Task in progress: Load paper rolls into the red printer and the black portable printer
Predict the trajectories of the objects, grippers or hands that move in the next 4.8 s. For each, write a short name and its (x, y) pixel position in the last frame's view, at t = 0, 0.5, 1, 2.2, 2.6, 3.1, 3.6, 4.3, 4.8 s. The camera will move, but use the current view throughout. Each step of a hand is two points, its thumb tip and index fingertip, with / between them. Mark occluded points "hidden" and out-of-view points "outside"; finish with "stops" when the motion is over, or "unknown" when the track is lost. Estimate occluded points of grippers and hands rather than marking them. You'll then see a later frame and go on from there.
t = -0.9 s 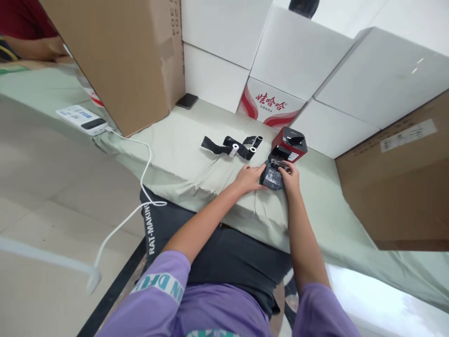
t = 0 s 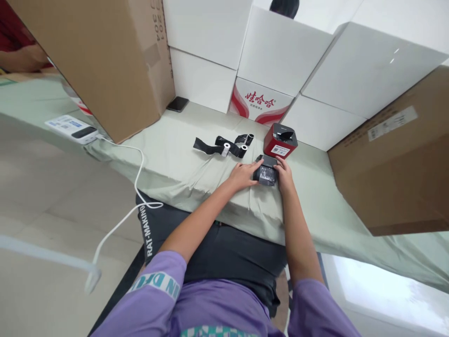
red printer with dark lid: (281, 141) (281, 141) (281, 141) (281, 141) (281, 141) (281, 141) (281, 141) (280, 134) (266, 166)
black portable printer: (266, 172) (265, 173) (265, 169) (275, 171) (289, 169) (290, 173) stops
left hand: (259, 182)/(261, 159) (258, 182)/(262, 164) (256, 181)/(254, 156) (256, 177)/(253, 158) (256, 177)/(254, 158) (246, 151)/(249, 146) (243, 134)/(244, 131) (270, 132)/(267, 121) (254, 160)/(257, 153)
right hand: (273, 167)/(274, 158) (272, 166)/(273, 156) (255, 182)/(269, 167) (268, 178)/(294, 165) (279, 174)/(307, 167) (281, 160)/(297, 145) (300, 136)/(304, 133) (294, 133)/(288, 133) (282, 164)/(280, 161)

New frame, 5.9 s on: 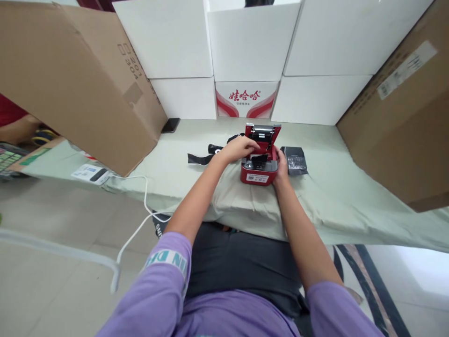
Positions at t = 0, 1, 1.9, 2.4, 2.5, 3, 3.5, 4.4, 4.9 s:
white paper roll with long black tail: (218, 156) (218, 156) (217, 154) (222, 134) (225, 134) (229, 151) (238, 149) (256, 152) hidden
white paper roll with short black tail: (257, 157) hidden (195, 142) stops

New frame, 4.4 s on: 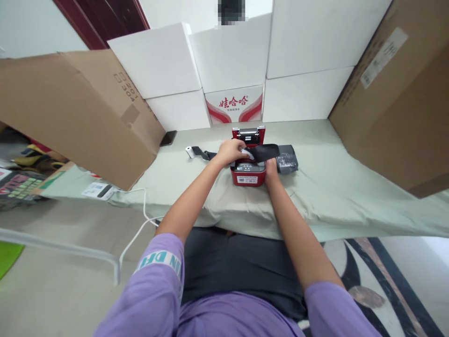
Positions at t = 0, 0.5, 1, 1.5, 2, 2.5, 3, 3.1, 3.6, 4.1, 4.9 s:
red printer with dark lid: (249, 166) (249, 167) (251, 166) (250, 166) (251, 163) (275, 120) (280, 127) stops
black portable printer: (287, 159) (287, 159) (287, 159) (287, 159) (287, 159) (287, 159) (287, 159) (287, 159) (281, 158) (253, 163) (255, 163)
left hand: (247, 159)/(244, 154) (243, 160)/(246, 160) (247, 169)/(249, 167) (236, 157)/(235, 148) (247, 183)/(237, 154) (274, 132)/(261, 108) (267, 145)/(265, 129) (257, 154)/(261, 151) (251, 168)/(253, 168) (243, 161)/(247, 157) (244, 163)/(243, 160)
right hand: (266, 149)/(260, 148) (265, 150)/(261, 148) (265, 138)/(259, 135) (262, 157)/(264, 144) (261, 162)/(260, 169) (286, 115)/(286, 121) (304, 119)/(302, 121) (294, 124)/(291, 126) (272, 159)/(292, 143) (241, 163)/(258, 149) (267, 142)/(268, 144)

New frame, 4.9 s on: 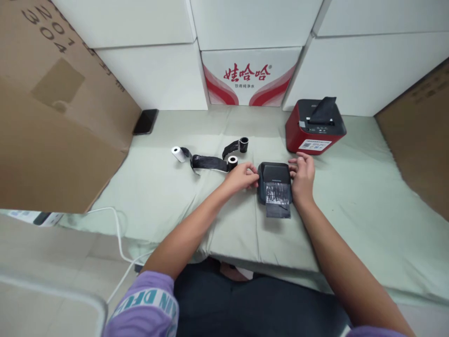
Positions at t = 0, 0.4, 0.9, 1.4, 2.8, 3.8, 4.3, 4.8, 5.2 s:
paper roll with printed black tail: hidden hidden hidden hidden (275, 176) (279, 170) (304, 146) (244, 140) (243, 149)
left hand: (257, 178)/(256, 175) (256, 179)/(258, 176) (255, 187)/(258, 175) (253, 189)/(258, 175) (252, 184)/(258, 173) (253, 180)/(259, 173) stops
right hand: (299, 156)/(297, 155) (299, 156)/(297, 156) (299, 156)/(295, 155) (302, 156)/(296, 158) (284, 156)/(286, 155) (276, 175)/(275, 167) (294, 158)/(301, 137) (236, 144)/(238, 133) (239, 149)/(237, 141)

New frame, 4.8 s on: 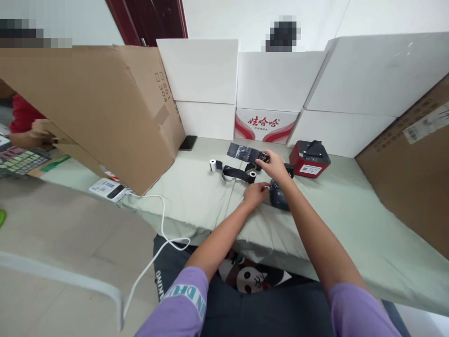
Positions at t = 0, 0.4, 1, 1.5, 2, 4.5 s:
paper roll with printed black tail: (263, 158) (261, 166) (262, 167) (260, 167) hidden hidden
right hand: (257, 161)/(258, 155) (257, 166)/(255, 161) (258, 167)/(259, 162) (259, 171)/(257, 165) (250, 175)/(250, 173) (253, 170)/(251, 170)

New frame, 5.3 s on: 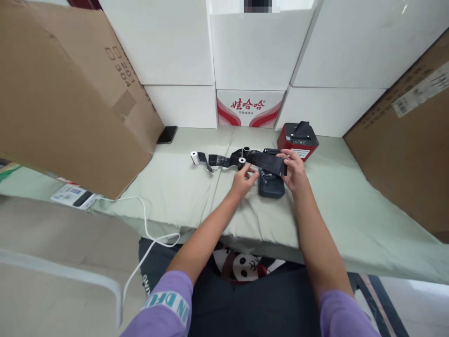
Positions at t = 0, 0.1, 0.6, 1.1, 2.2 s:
black paper roll with long tail: (283, 168) (281, 169) (281, 168) (281, 168) (272, 170)
right hand: (283, 161)/(283, 152) (281, 161)/(280, 153) (280, 159)/(281, 150) (282, 176)/(275, 157) (277, 174)/(268, 165)

